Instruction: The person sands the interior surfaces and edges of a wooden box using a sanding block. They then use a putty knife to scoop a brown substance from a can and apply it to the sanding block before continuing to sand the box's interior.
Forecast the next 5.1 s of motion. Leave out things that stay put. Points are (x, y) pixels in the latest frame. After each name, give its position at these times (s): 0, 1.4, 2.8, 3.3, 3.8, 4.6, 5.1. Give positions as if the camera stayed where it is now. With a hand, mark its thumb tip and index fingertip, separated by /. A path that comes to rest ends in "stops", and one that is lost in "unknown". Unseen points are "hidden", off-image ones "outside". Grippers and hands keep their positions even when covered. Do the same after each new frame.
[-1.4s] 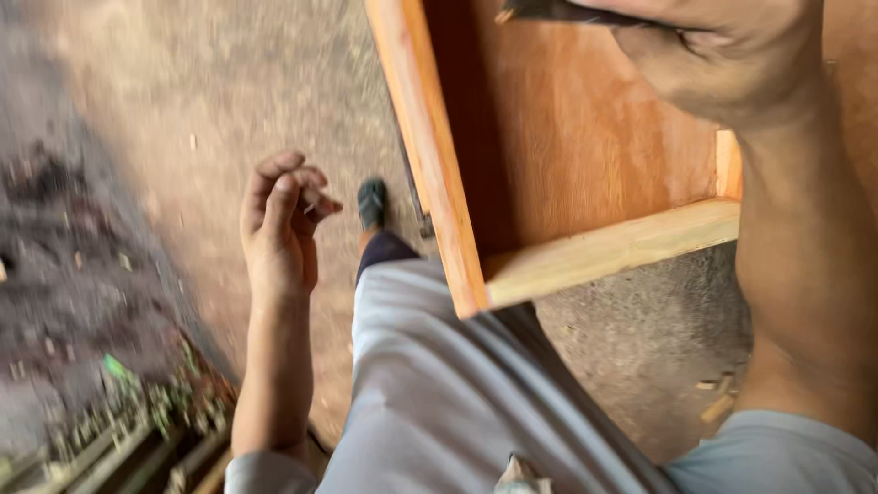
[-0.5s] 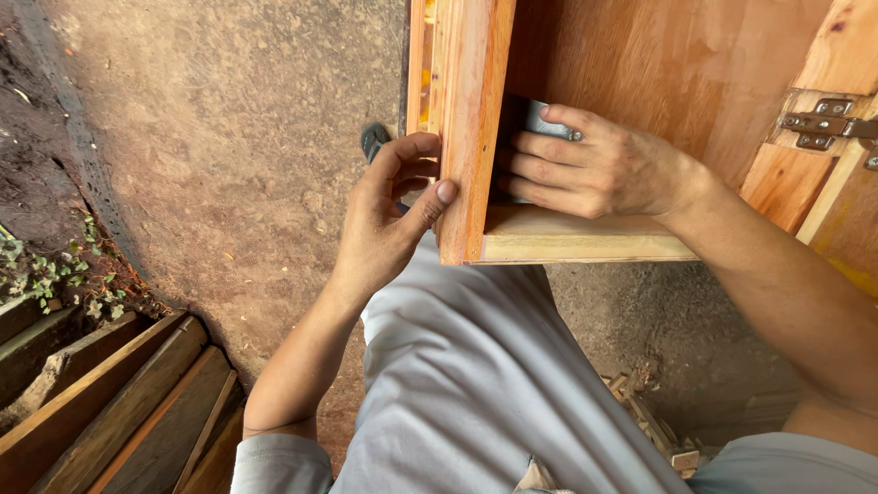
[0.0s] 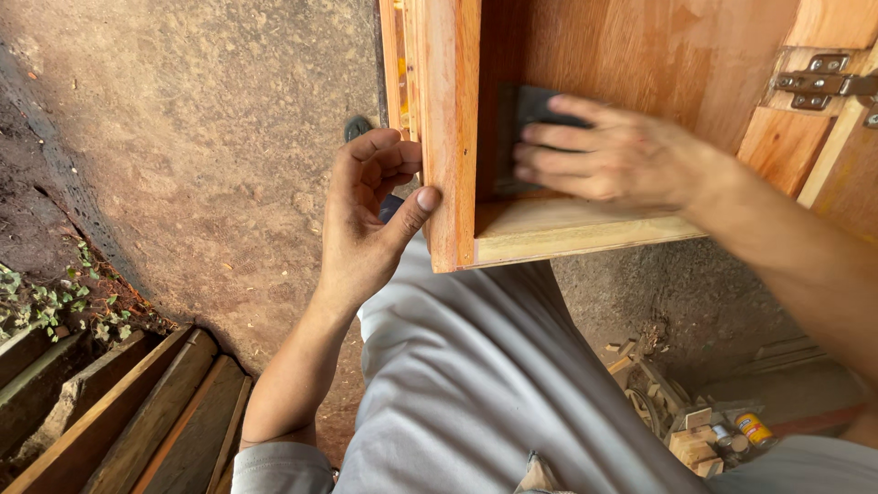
wide flat metal scraper plate (sanding block): (542, 140) (517, 122) (528, 29) (590, 20) (521, 36) (638, 2) outside
left hand: (434, 192)/(398, 134) (440, 183)/(396, 132) (451, 184)/(415, 142) (452, 188)/(407, 142) (454, 186)/(412, 140) (469, 183)/(430, 138) (479, 200)/(445, 151)
right hand: (561, 173)/(530, 169) (526, 170)/(536, 165) (546, 81)/(526, 82) (598, 52)/(547, 57) (545, 79)/(531, 82) (689, 19)/(630, 19) (597, 10)/(566, 18)

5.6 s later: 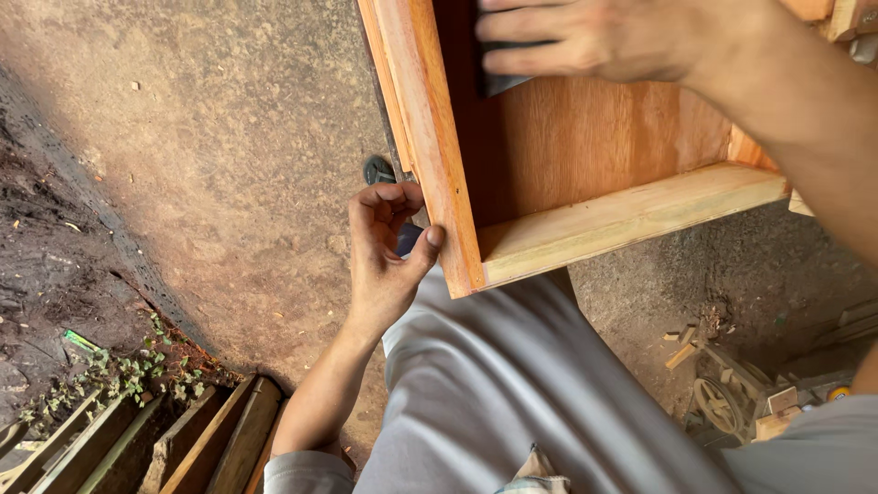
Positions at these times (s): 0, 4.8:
wide flat metal scraper plate (sanding block): (521, 38) outside
left hand: (439, 228)/(401, 192) (458, 268)/(422, 219)
right hand: (544, 44)/(504, 49) outside

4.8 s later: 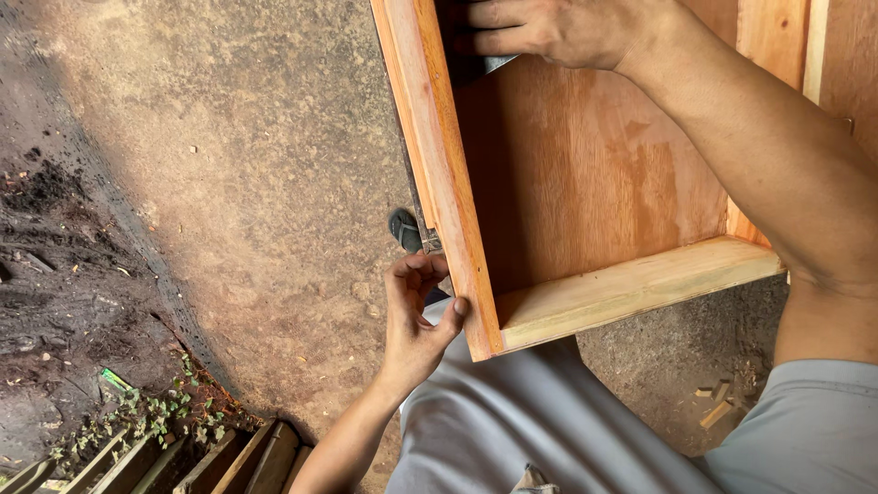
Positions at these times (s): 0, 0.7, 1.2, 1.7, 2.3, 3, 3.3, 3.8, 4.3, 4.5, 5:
wide flat metal scraper plate (sanding block): (487, 34) (480, 31) (609, 76) (804, 430) (745, 464) (740, 457) (728, 487) (675, 473) (660, 485) (664, 428) (691, 354)
left hand: (463, 300)/(427, 260) (463, 298)/(429, 259) (475, 296)/(443, 256) (449, 313)/(428, 271) (645, 250)/(699, 171) (629, 218)/(633, 153) (613, 158)/(583, 140) (552, 14)/outside outside outside outside
right hand: (508, 25)/(491, 38) (508, 24)/(482, 31) (678, 104)/(643, 99) (797, 447)/(816, 460) (739, 480)/(759, 477) (739, 474)/(752, 469) outside/(767, 492) outside outside (680, 471)/(686, 472) (719, 390)/(733, 398)

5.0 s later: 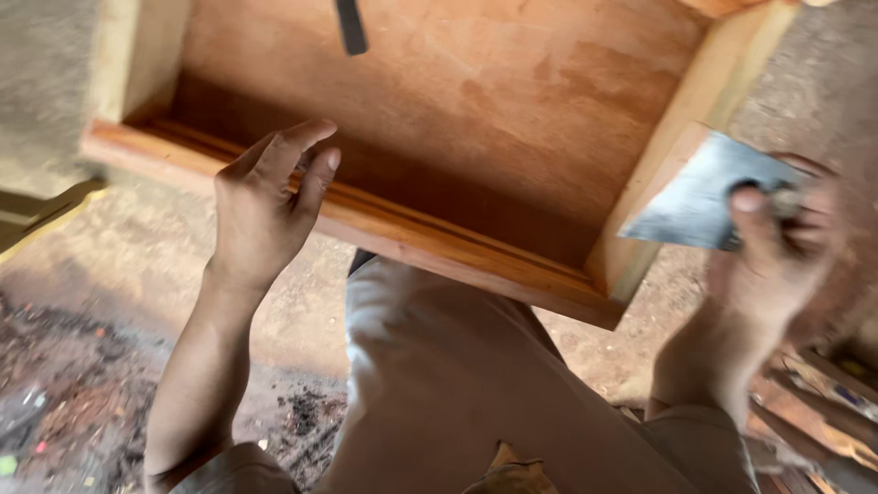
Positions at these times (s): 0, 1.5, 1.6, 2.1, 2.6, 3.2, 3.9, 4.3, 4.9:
wide flat metal scraper plate (sanding block): (713, 195) (548, 306) (542, 334) (562, 361) (566, 314) (565, 297) (548, 106) (378, 93) (408, 22)
narrow dark putty knife: (350, 22) (350, 22) (350, 22) (350, 22) (350, 22) (350, 22) outside outside outside
left hand: (331, 155)/(321, 129) (440, 213)/(467, 187) (442, 210)/(469, 185) (437, 210)/(462, 182) (441, 213)/(462, 185) (198, 103)/(161, 38) outside outside/(256, 6) (290, 95)/(290, 93)
right hand: (752, 201)/(774, 186) (532, 301)/(544, 293) (539, 322)/(554, 316) (571, 355)/(585, 337) (568, 337)/(573, 307) (567, 303)/(579, 289) (553, 108)/(548, 95) (401, 90)/(358, 82) (397, 34)/(385, 19)

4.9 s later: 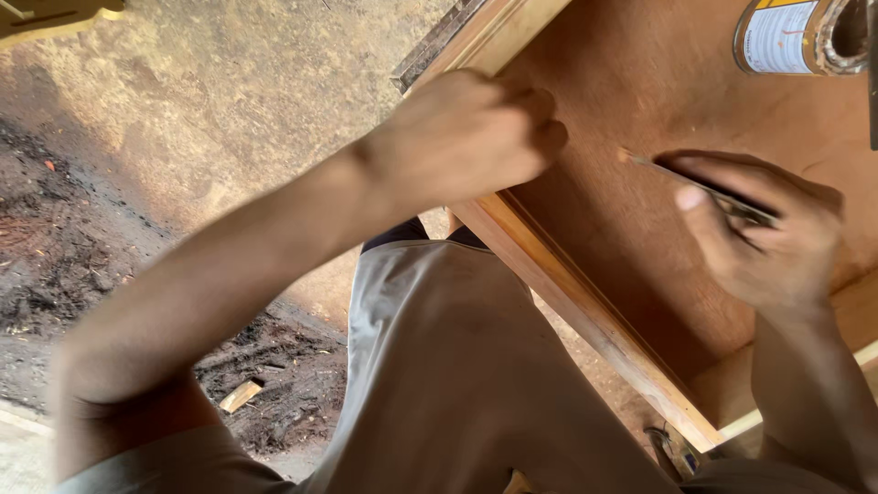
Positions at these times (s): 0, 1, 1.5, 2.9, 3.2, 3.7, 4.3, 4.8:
wide flat metal scraper plate (sanding block): (707, 189) (588, 185) (571, 182) (559, 133) (562, 121) (612, 176) (612, 185) (607, 172)
left hand: (505, 135)/(510, 137) (527, 64)/(526, 36) (455, 105)/(422, 29) (456, 97)/(426, 27) (464, 85)/(426, 19) (470, 89)/(437, 26) (471, 93)/(436, 20) (471, 89)/(431, 13)
right hand: (683, 187)/(680, 160) (595, 212)/(561, 190) (559, 216)/(538, 205) (533, 183)/(515, 169) (539, 191)/(530, 178) (605, 216)/(567, 211) (595, 230)/(567, 217) (585, 237)/(561, 223)

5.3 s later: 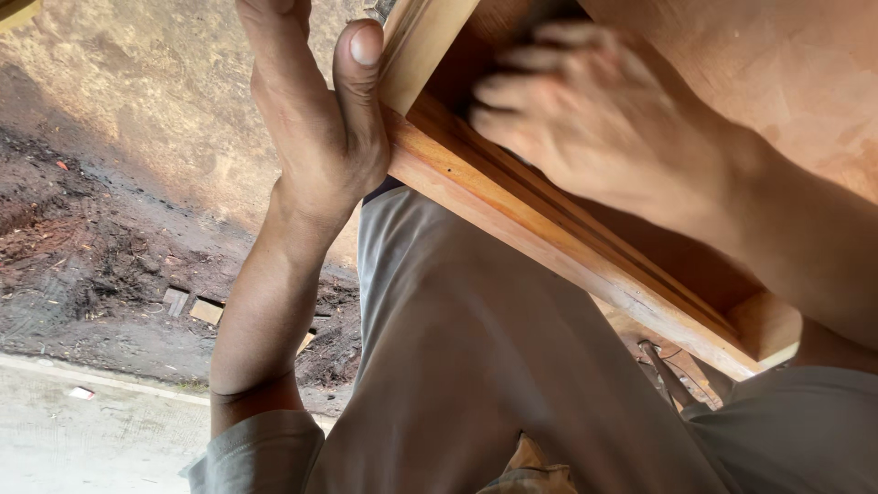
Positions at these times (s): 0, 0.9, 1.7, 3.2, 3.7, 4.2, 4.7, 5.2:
wide flat metal scraper plate (sanding block): (535, 55) (750, 218) (788, 371) (614, 234) (580, 181) (560, 208) (547, 223) (557, 214)
small yellow-labelled can of brown filler: hidden hidden outside (725, 269) stops
narrow dark putty knife: hidden hidden outside (658, 283) (697, 265) (678, 303) (612, 256) (621, 251)
left hand: (377, 34)/outside (350, 60)/outside outside (585, 258)/(583, 256) (547, 208)/(564, 191) (561, 238)/(570, 210) (542, 239)/(551, 233) (548, 234)/(558, 222)
right hand: (504, 113)/(492, 112) (669, 228)/(651, 210) (783, 385)/(811, 378) (684, 296)/(745, 290) (675, 310)/(714, 294) (654, 332)/(689, 314) (602, 284)/(609, 276) (618, 283)/(622, 277)

